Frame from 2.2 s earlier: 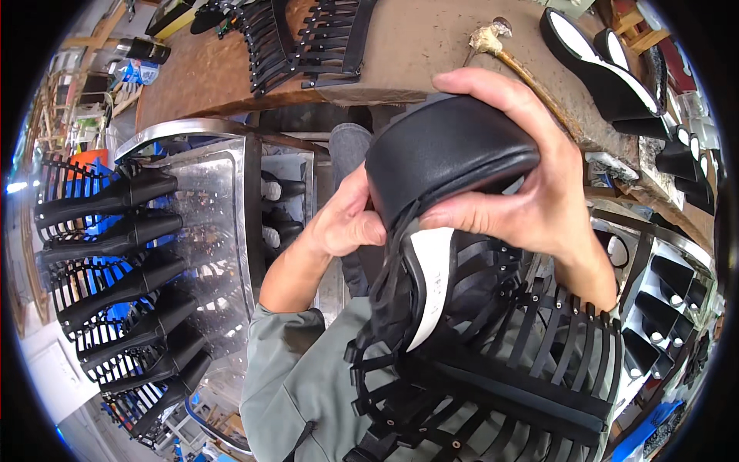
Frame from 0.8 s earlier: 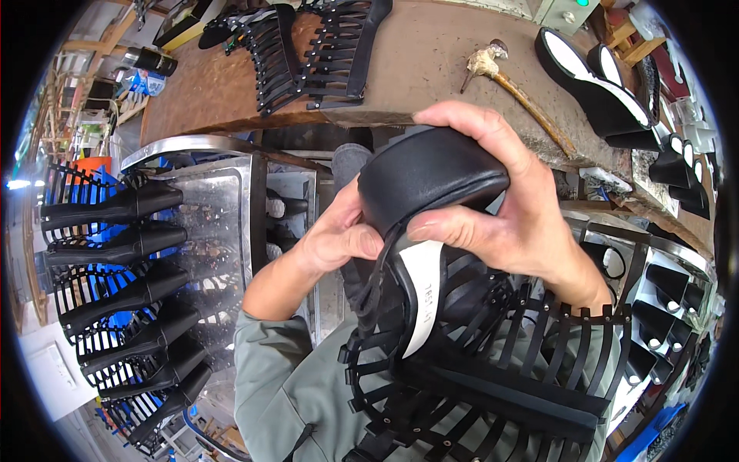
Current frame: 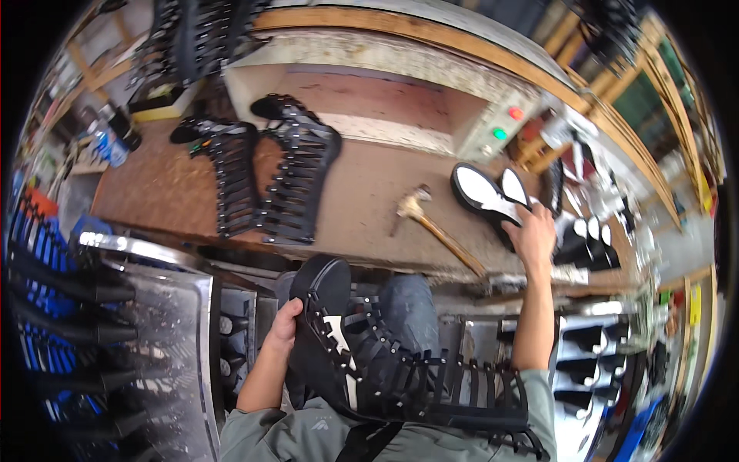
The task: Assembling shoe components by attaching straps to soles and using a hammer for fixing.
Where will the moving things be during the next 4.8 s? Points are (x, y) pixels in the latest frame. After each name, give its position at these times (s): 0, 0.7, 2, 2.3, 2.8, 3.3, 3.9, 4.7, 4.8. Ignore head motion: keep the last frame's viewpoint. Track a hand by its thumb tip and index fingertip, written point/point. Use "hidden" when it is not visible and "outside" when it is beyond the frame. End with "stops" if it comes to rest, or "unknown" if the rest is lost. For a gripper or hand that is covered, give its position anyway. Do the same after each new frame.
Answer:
black strappy wedge sandal boot: (352, 352) (334, 339) (378, 397) (376, 393) (357, 390) (352, 393) (373, 402) (387, 313) (389, 345)
wooden-handled hammer: (434, 229) (434, 229) (427, 354) (442, 375) (426, 347) (444, 369) (414, 387) (425, 367) hidden
black wedge sole with white top: (491, 202) (368, 98) hidden hidden hidden hidden hidden hidden hidden
left hand: (293, 304)/(318, 294) (249, 327)/(265, 307) (327, 381)/(344, 332) (333, 375)/(345, 329) (330, 333)/(349, 292) (311, 328)/(326, 304) (327, 326)/(350, 324) (361, 367)/(331, 327) (359, 383)/(344, 333)
right hand: (505, 223)/(517, 205) (392, 111)/(394, 98) (398, 378)/(382, 360) (402, 401)/(392, 378) (420, 349)/(391, 341) (424, 403)/(400, 394) (408, 392)/(405, 377) (399, 308)/(384, 309) (383, 312)/(368, 317)

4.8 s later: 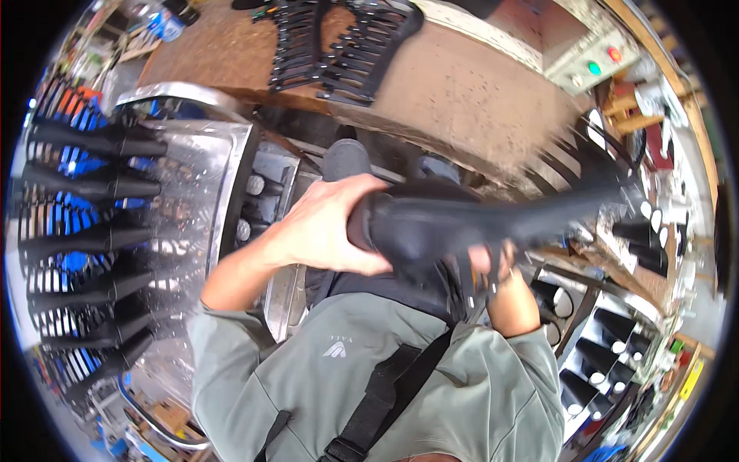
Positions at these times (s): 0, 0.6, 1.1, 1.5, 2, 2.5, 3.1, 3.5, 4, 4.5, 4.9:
black strappy wedge sandal boot: (433, 225) (481, 320) (480, 296) (424, 245) (423, 246) (431, 251) (428, 249) (423, 232) (425, 249) (417, 242) (429, 248)
wooden-handled hammer: hidden hidden hidden (497, 239) (502, 278) (512, 298) (515, 305) (502, 301) (489, 314) (477, 303) (495, 305)
left hand: (385, 262)/(386, 197) (391, 345)/(409, 271) (404, 313)/(416, 242) (440, 142)/(451, 193) (439, 146)/(440, 180) (456, 152)/(441, 180) (430, 137)/(434, 167) (387, 224)/(419, 213) (355, 230)/(388, 234) (339, 222)/(373, 226) (355, 233)/(391, 224)
right hand: (436, 188)/(417, 190) (439, 182)/(422, 173) (494, 194)/(486, 172) (522, 220)/(478, 203) (481, 311)/(474, 290) (491, 316)/(481, 292) (481, 305)/(492, 282) (473, 324)/(463, 292) (465, 348)/(450, 334) (464, 348)/(449, 332) (475, 345)/(453, 340)

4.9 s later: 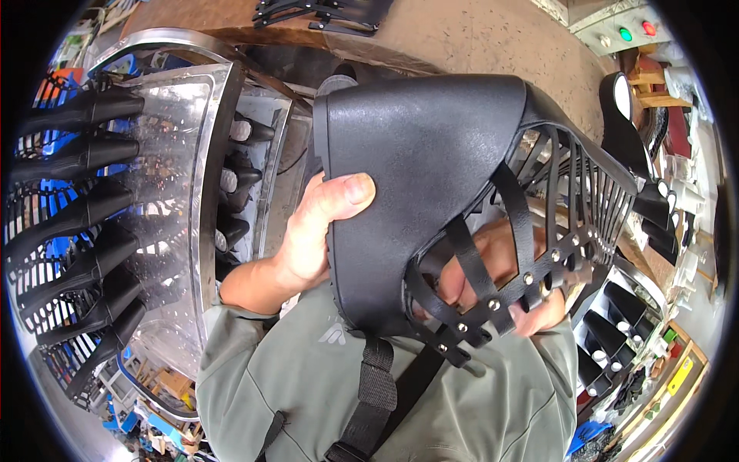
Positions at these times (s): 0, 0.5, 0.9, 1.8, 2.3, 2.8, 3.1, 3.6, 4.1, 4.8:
black strappy wedge sandal boot: (450, 202) (416, 188) (341, 109) (462, 137) (452, 234) (467, 231) (480, 245) (450, 239) (455, 246) (444, 243)
wooden-handled hammer: (543, 291) (495, 297) (549, 93) (563, 89) stops
left hand: (355, 180)/(401, 169) (317, 153)/(375, 147) (295, 126)/(350, 128) (361, 58)/(422, 58) (399, 146)/(432, 133) (453, 159)/(474, 133) (439, 191)/(471, 147) (421, 168)/(476, 98) (406, 185)/(449, 101) (396, 177)/(436, 101)
right hand: (502, 330)/(475, 320) (460, 325)/(447, 311) (527, 87)/(527, 70) (515, 161)/(518, 145) (487, 108)/(509, 41) (511, 166)/(583, 23) (477, 172)/(580, 19) (446, 196)/(501, 20) (441, 215)/(529, 23) (493, 137)/(502, 35)

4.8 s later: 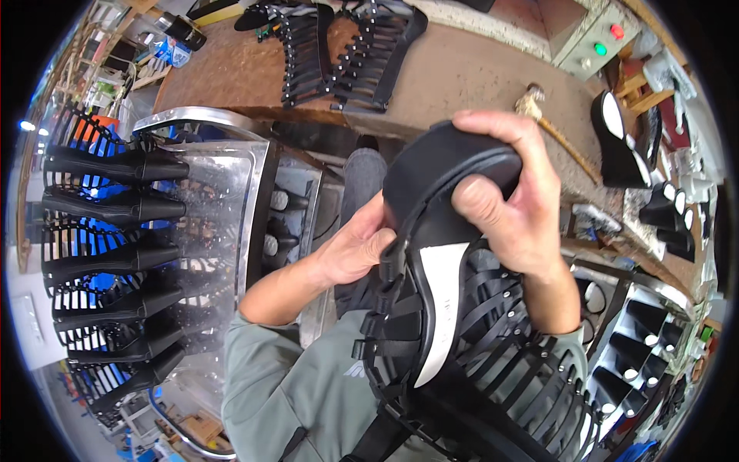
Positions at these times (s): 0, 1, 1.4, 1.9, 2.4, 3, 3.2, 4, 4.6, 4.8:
black strappy wedge sandal boot: (439, 283) (446, 278) (433, 275) (429, 275) (422, 275) (421, 278) (414, 267) (477, 208) (413, 195) (447, 223)
left hand: (400, 241)/(431, 175) (413, 315)/(424, 199) (417, 300)/(418, 175) (421, 296)/(412, 191) (430, 284)/(401, 178) (434, 281)/(398, 177) (426, 277)/(392, 175) (403, 273)/(387, 190) (402, 196)/(345, 149) (331, 266)/(322, 128)
right hand: (448, 207)/(458, 123) (395, 199)/(434, 112) (406, 240)/(441, 103) (432, 265)/(495, 101) (437, 309)/(425, 266) (431, 330)/(424, 254) (424, 318)/(424, 236) (421, 300)/(424, 231) (477, 240)/(480, 192) (516, 255)/(523, 185)

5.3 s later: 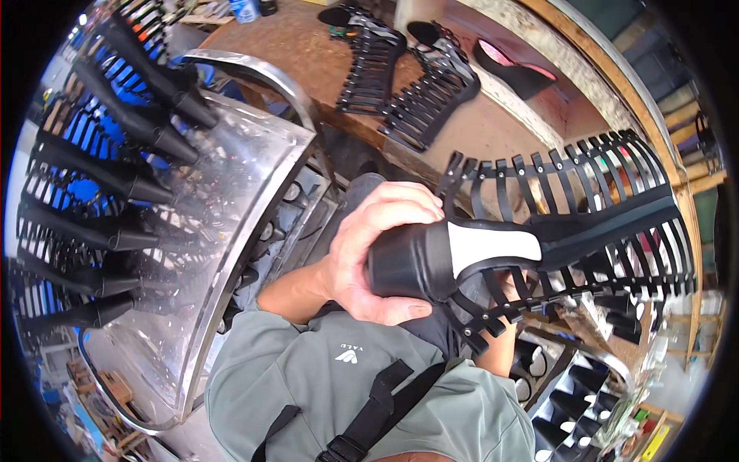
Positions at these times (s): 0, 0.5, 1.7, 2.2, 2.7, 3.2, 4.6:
black strappy wedge sandal boot: (479, 254) (208, 235) (81, 349) (86, 339) stops
black wedge sole with white top: (515, 70) (515, 70) (515, 70) (515, 70) (515, 70) (515, 70) (524, 82)
black studded strappy upper: (369, 64) (369, 64) (369, 64) (369, 64) (414, 49) (541, 153) (445, 223)
black studded strappy upper: (434, 90) (434, 90) (434, 90) (434, 90) (434, 90) (457, 99) (459, 87)
left hand: (424, 305)/(439, 214) (345, 305)/(238, 205) (103, 326)/(99, 345) (375, 194)/(368, 169) (368, 108)/(367, 98) (451, 50)/(453, 53) (442, 225)/(456, 219)
right hand: (518, 252)/(520, 225) (332, 242)/(349, 181) (335, 227)/(329, 209) (413, 37)/(424, 40) (440, 27)/(448, 28) (568, 157)/(565, 154) (554, 90)/(566, 98)

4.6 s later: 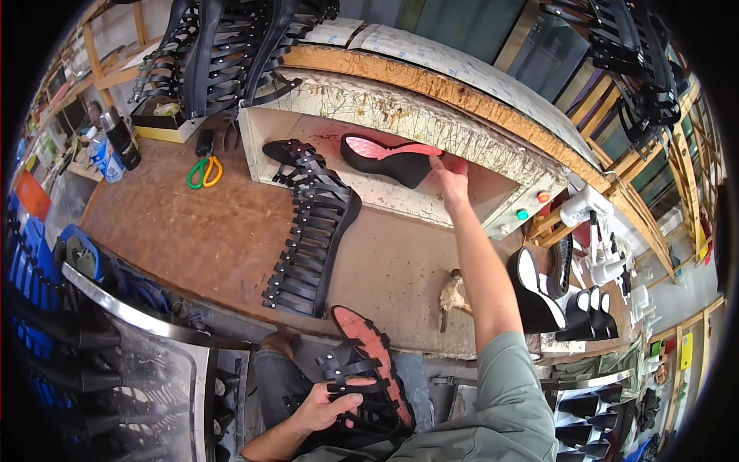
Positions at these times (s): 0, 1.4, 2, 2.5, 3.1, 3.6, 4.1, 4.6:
black wedge sole with white top: (393, 159) (390, 310) (413, 308) (421, 294) (425, 291) (417, 293) stops
black studded strappy upper: (364, 381) (513, 369) (474, 391) (442, 390) (446, 380) (445, 383) (427, 390) (428, 395)
left hand: (359, 399)/(371, 382) (348, 293)/(321, 280) (393, 301)/(382, 268) (413, 296)/(409, 269) (429, 324)/(423, 270) (423, 321)/(422, 273) (424, 319)/(415, 273) (422, 322)/(415, 277)
right hand: (427, 157)/(443, 154) (537, 293)/(524, 295) (462, 356)/(458, 355) (442, 354)/(441, 353) (439, 352)/(443, 352) (443, 361)/(438, 348) stops

